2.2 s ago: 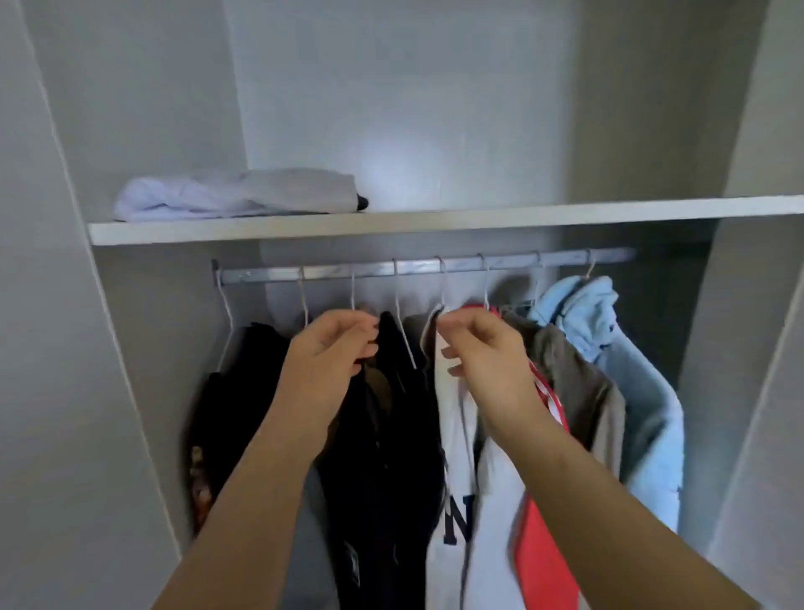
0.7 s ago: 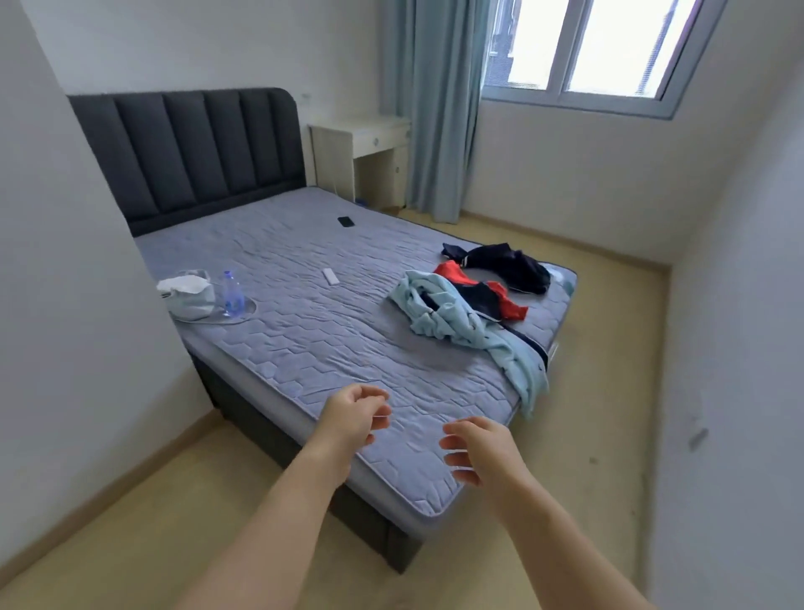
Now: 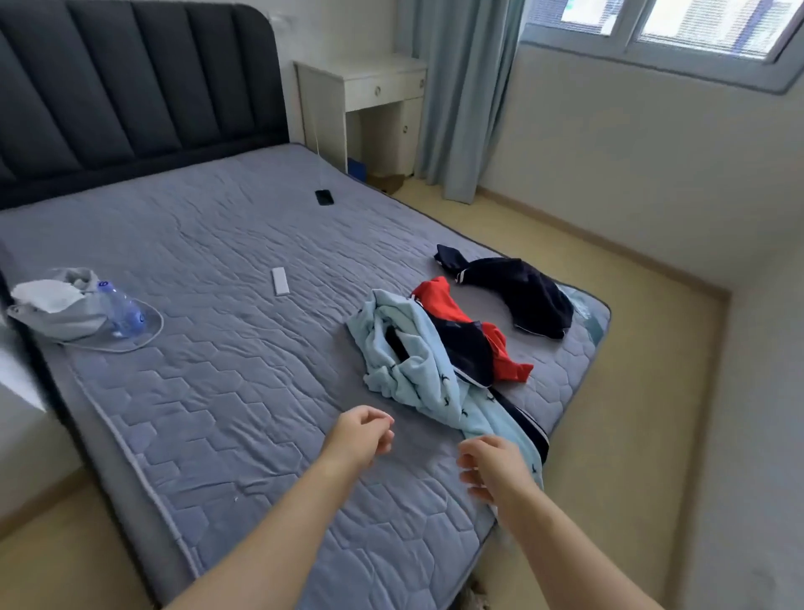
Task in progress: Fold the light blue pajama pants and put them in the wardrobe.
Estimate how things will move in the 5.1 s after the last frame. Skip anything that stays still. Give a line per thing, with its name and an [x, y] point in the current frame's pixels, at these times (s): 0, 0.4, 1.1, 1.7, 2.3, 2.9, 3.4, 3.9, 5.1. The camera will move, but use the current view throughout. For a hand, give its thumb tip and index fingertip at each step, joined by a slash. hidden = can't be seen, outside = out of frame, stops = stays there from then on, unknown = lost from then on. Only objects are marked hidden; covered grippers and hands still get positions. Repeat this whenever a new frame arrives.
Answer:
light blue pajama pants: [427, 375] [427, 375] [427, 375] [427, 375] [432, 366] [479, 320] [466, 200] [479, 213] [480, 246]
left hand: [382, 416]/[391, 420] [414, 353]/[424, 352] [453, 365]/[462, 361] [437, 377]/[417, 378] [431, 366]/[417, 359] [458, 268]/[468, 276] [449, 185]/[453, 186] [481, 169]/[481, 162] [457, 179]/[448, 165]
right hand: [464, 452]/[458, 453] [485, 353]/[483, 352] [506, 346]/[503, 348] [475, 381]/[475, 384] [442, 351]/[446, 366] [457, 267]/[459, 266] [487, 67]/[490, 66] [494, 94]/[486, 109] [488, 162]/[490, 138]

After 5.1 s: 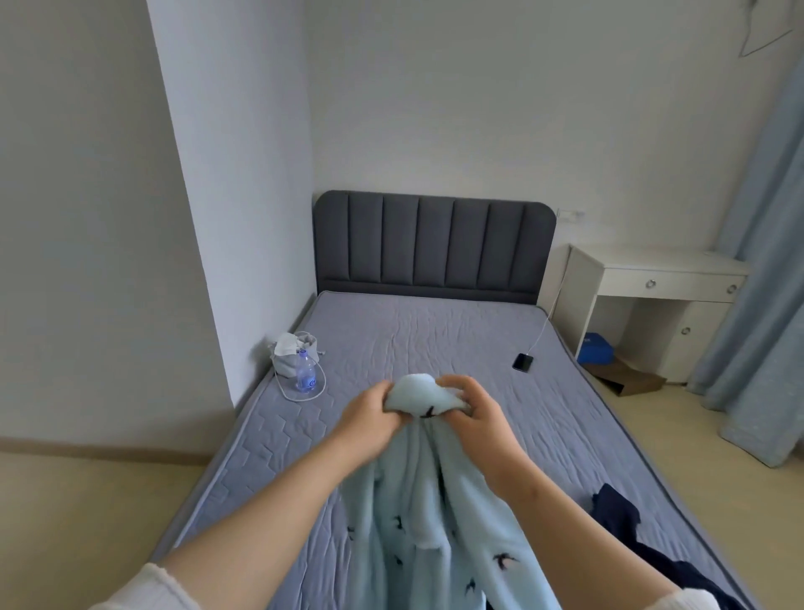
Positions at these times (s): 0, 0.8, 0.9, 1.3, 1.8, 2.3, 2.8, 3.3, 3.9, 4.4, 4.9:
light blue pajama pants: [430, 503] [406, 484] [402, 474] [382, 440] [413, 439] [369, 402] [363, 348] [350, 224] [366, 293] [375, 380] [380, 362]
left hand: [406, 407]/[411, 387] [382, 372]/[415, 396] [393, 377]/[405, 386] [404, 381]/[410, 354] [387, 341]/[386, 314] [369, 273]/[384, 250] [323, 198]/[321, 196] outside [273, 119]/[275, 165] [291, 280]/[264, 283] [341, 240]/[338, 262]
right hand: [441, 407]/[433, 382] [436, 409]/[395, 394] [432, 429]/[399, 410] [403, 425]/[400, 411] [433, 356]/[441, 351] [387, 373]/[403, 365] [426, 263]/[458, 268] [459, 9]/outside [468, 149]/[464, 183] [442, 266]/[462, 279] [427, 250]/[413, 277]

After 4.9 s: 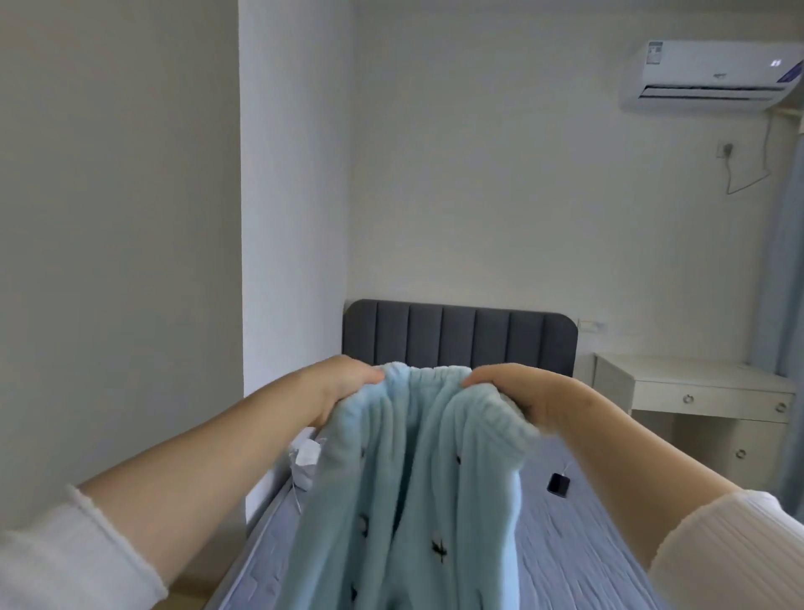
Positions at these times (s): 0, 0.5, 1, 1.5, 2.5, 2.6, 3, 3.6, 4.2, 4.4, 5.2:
light blue pajama pants: [415, 491] [416, 488] [370, 467] [369, 470] [353, 488] [347, 487] [283, 450] [203, 439] [210, 414] [220, 407] [287, 426]
left hand: [386, 375]/[382, 393] [476, 382]/[441, 341] [360, 356]/[377, 321] [337, 335]/[353, 327] [318, 320]/[303, 319] [330, 347]/[346, 381] [232, 328]/[235, 321] [202, 252]/[191, 281] [175, 262]/[158, 277] [159, 250]/[121, 274] [249, 303]/[244, 301]
right hand: [461, 387]/[450, 413] [437, 368]/[419, 363] [425, 381]/[428, 345] [411, 351]/[426, 314] [402, 375]/[396, 380] [384, 356]/[382, 360] [323, 322]/[329, 307] [258, 258]/[259, 300] [253, 321]/[260, 322] [262, 276]/[269, 283] [350, 318]/[347, 317]

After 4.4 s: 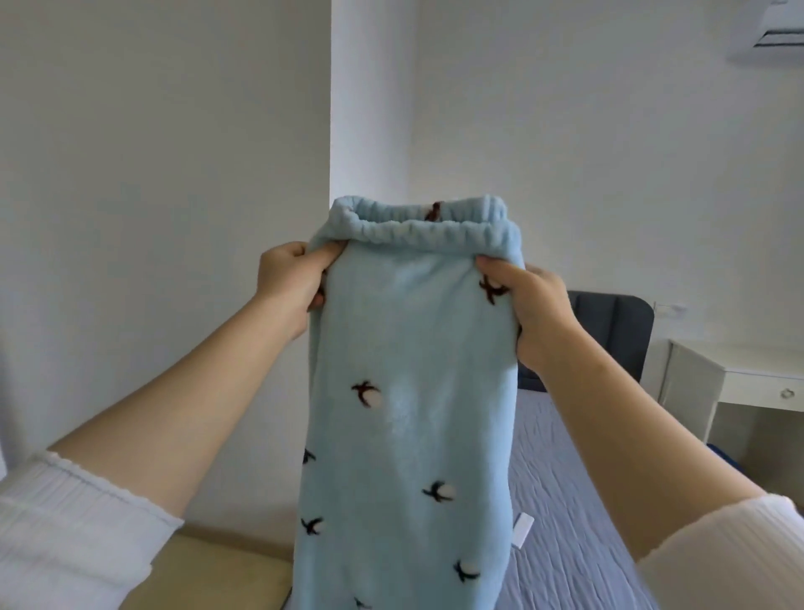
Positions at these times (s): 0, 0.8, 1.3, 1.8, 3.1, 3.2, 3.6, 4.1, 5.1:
light blue pajama pants: [412, 409] [441, 423] [458, 391] outside outside outside outside outside outside
left hand: [344, 233]/[315, 260] [397, 289]/[396, 287] [395, 286]/[387, 284] outside outside outside outside outside outside
right hand: [470, 263]/[477, 271] [510, 308]/[509, 307] [534, 306]/[544, 324] outside outside outside outside outside outside

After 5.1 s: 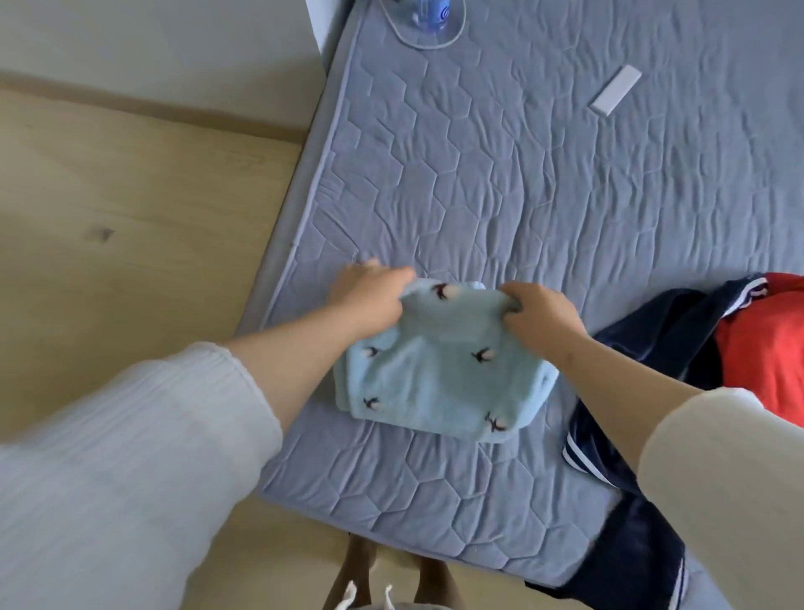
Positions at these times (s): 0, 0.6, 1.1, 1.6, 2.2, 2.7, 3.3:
light blue pajama pants: [443, 362] [445, 350] [439, 352] [375, 329] outside hidden hidden
left hand: [390, 292]/[405, 286] [414, 338]/[381, 297] [399, 324]/[378, 299] [299, 292]/[314, 301] unknown
right hand: [513, 312]/[492, 295] [489, 337]/[506, 349] [487, 336]/[479, 352] [451, 278]/[433, 305] unknown

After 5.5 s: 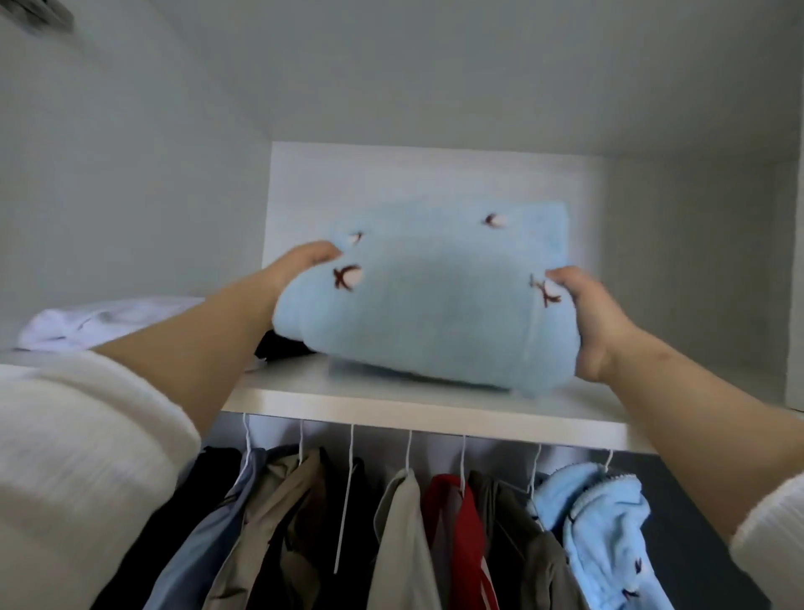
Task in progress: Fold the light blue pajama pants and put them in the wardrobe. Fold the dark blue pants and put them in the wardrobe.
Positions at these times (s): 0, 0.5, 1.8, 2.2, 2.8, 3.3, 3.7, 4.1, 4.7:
light blue pajama pants: [437, 296] [418, 331] [421, 349] [409, 355] [358, 332] [358, 332] hidden hidden hidden
left hand: [338, 260]/[353, 273] [393, 255]/[391, 270] [414, 298]/[402, 303] [403, 309]/[393, 308] [443, 300]/[458, 313] unknown
right hand: [535, 274]/[508, 291] [483, 292]/[484, 312] [421, 306]/[423, 309] [416, 315]/[418, 313] [469, 307]/[459, 317] unknown

